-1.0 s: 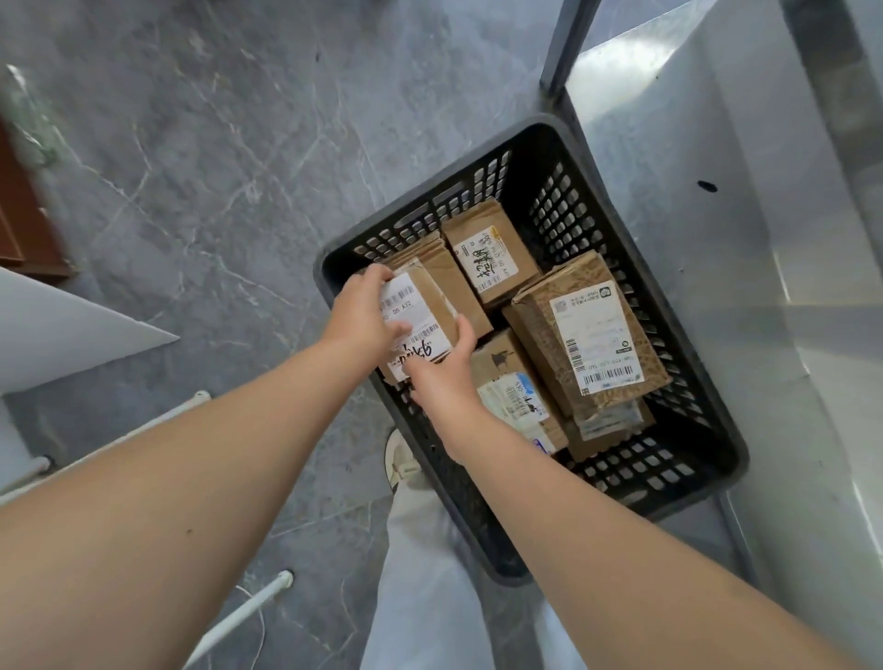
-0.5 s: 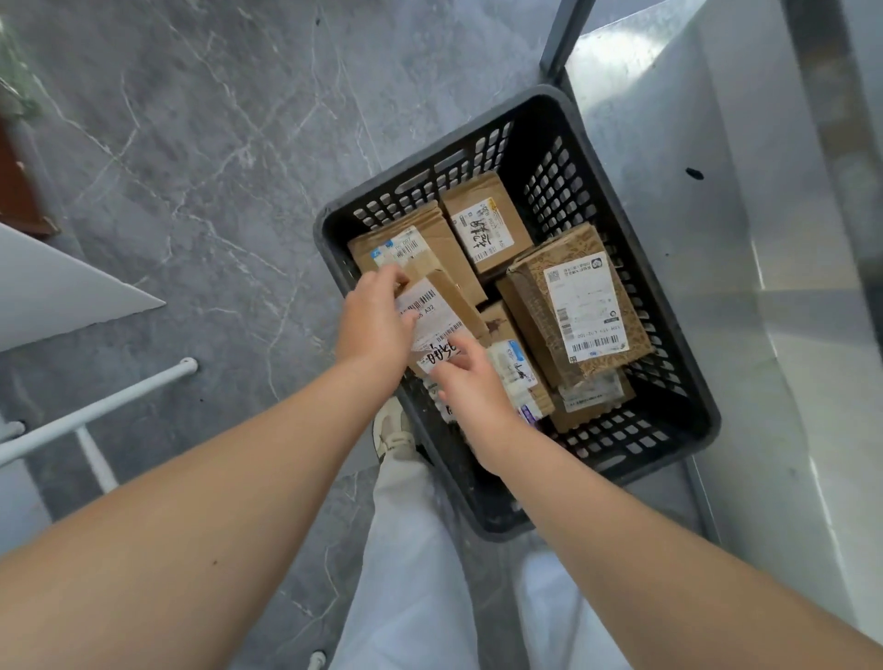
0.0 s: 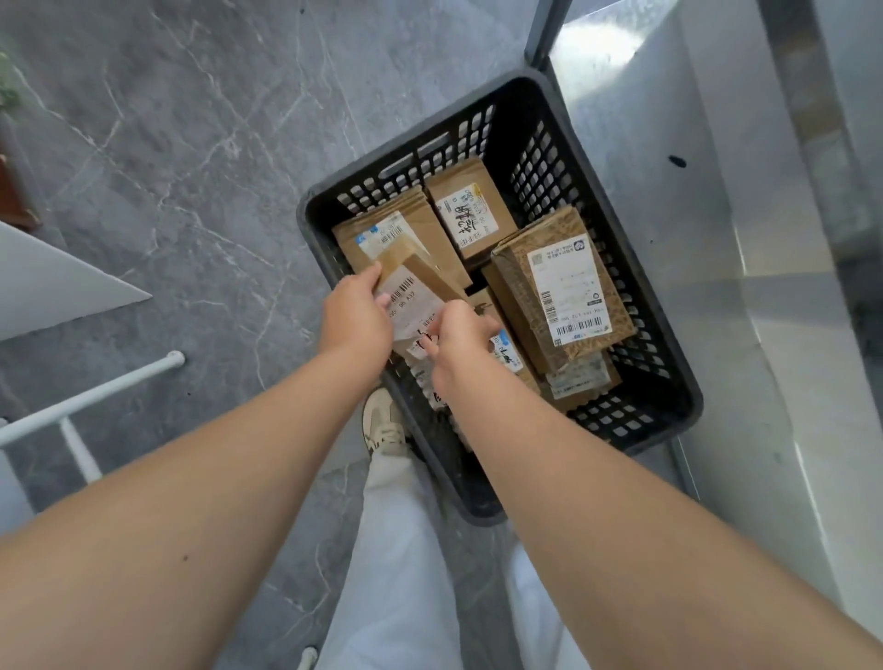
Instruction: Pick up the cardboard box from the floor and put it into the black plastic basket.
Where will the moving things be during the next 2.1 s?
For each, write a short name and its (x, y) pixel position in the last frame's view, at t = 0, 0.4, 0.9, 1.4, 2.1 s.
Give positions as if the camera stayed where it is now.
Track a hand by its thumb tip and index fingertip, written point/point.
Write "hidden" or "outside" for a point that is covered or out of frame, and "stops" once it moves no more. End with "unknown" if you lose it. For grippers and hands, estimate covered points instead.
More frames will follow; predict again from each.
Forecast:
small cardboard box with white label and black handwriting: (414, 297) (517, 377) (614, 396) (615, 408) (588, 387)
left hand: (380, 291)/(380, 262) (503, 381)/(482, 387) (591, 412)/(592, 420) (585, 417)/(587, 445) (562, 394)/(568, 421)
right hand: (434, 324)/(466, 306) (544, 338)/(555, 330) (647, 397)/(645, 374) (631, 369)/(637, 353) (617, 377)/(634, 353)

